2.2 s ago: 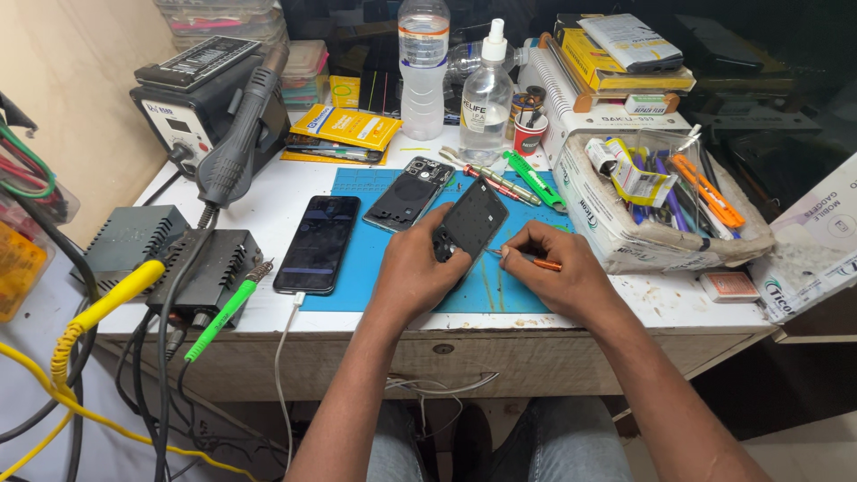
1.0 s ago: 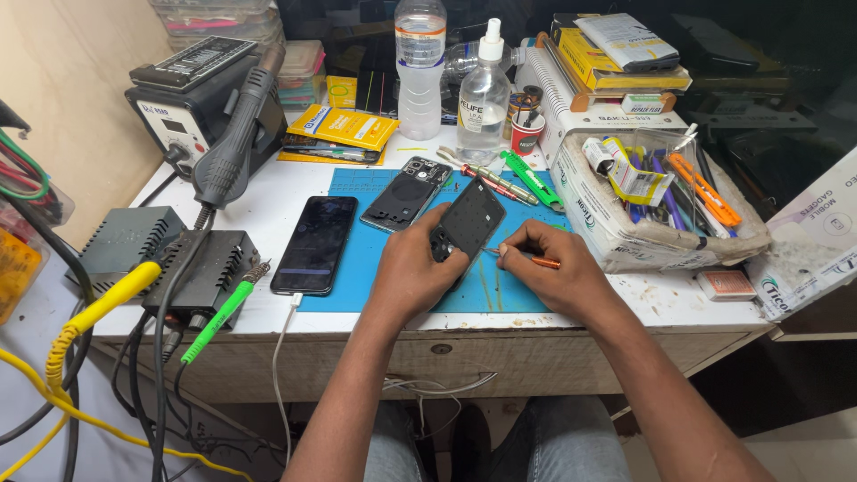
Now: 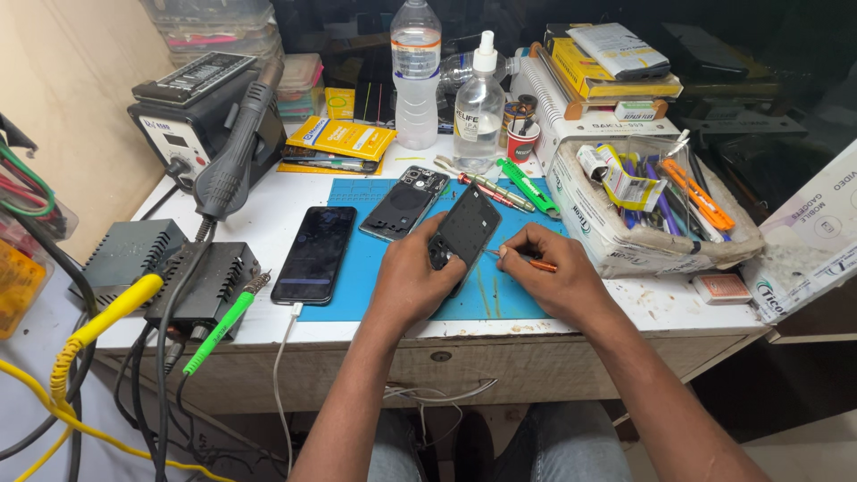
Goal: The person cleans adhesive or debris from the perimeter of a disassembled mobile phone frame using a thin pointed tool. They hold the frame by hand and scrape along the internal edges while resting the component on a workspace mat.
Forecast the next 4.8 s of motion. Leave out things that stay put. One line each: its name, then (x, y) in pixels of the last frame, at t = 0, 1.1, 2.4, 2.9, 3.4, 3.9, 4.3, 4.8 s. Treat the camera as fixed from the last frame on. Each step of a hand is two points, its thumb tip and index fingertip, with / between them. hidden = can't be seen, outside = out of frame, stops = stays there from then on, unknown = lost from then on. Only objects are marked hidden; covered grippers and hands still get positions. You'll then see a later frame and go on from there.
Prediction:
black phone back cover: (465, 229) (457, 228) (451, 246) (451, 246) (451, 246) (454, 240) (453, 219) (456, 231)
orange-handled precision knife: (529, 261) hidden (548, 244) (548, 244) (548, 243) (548, 238) (538, 245) (518, 265)
left hand: (461, 258)/(445, 214) (455, 261)/(437, 214) (456, 232)/(360, 202) (455, 234)/(358, 201) (454, 233)/(357, 203) (477, 275)/(412, 246) (451, 257)/(424, 220) (447, 258)/(431, 224)
right hand: (503, 257)/(510, 260) (480, 256)/(486, 246) (509, 221)/(527, 231) (508, 222)/(526, 231) (508, 225)/(525, 233) (526, 219)/(516, 209) (511, 236)/(514, 225) (490, 263)/(492, 264)

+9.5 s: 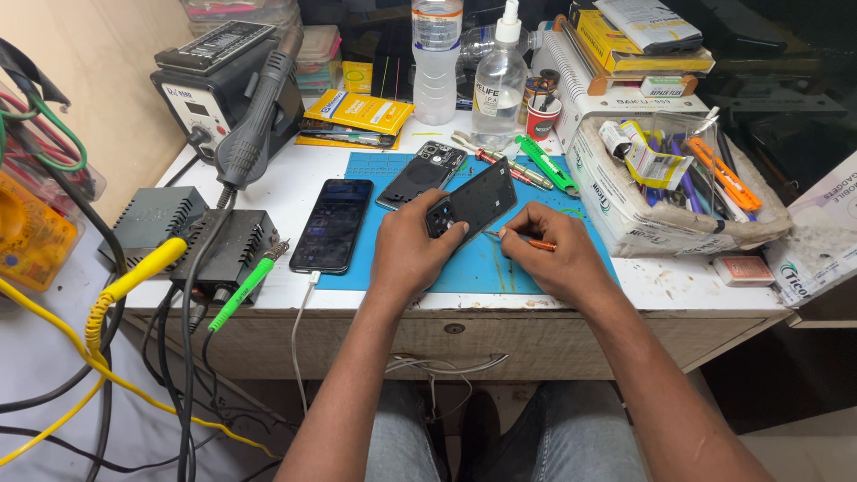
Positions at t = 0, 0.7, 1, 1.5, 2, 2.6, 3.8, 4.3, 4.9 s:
orange-handled precision knife: (528, 241) (528, 241) (526, 243) (530, 238) (528, 237) (537, 233) hidden hidden (688, 231)
right hand: (503, 237)/(510, 243) (503, 236)/(511, 243) (500, 238)/(508, 243) (504, 236)/(510, 242) (506, 233)/(511, 238) (515, 223)/(519, 223) unknown

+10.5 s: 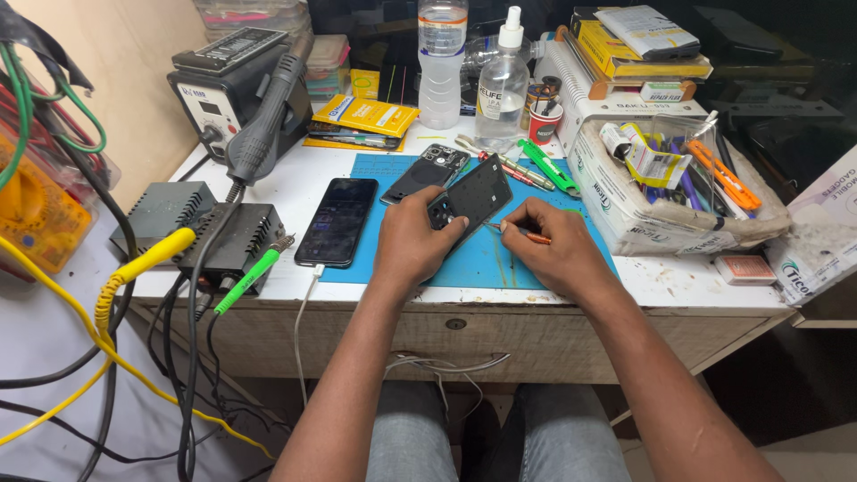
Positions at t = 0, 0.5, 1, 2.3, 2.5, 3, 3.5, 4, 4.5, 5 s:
black phone back cover: (473, 198) (472, 198) (471, 198) (456, 207) (459, 211) (462, 212) (468, 200) stops
orange-handled precision knife: (524, 233) (525, 233) (526, 231) (506, 212) (505, 218) (516, 212) (568, 215) (589, 192) (527, 223) (523, 230)
right hand: (506, 230)/(513, 232) (505, 230)/(511, 229) (507, 229)/(514, 230) (490, 226)/(487, 213) (506, 221)/(486, 215) (515, 223)/(506, 223) (541, 221)/(549, 215) (550, 189)/(557, 181) (501, 222)/(501, 215) (498, 229)/(503, 231)

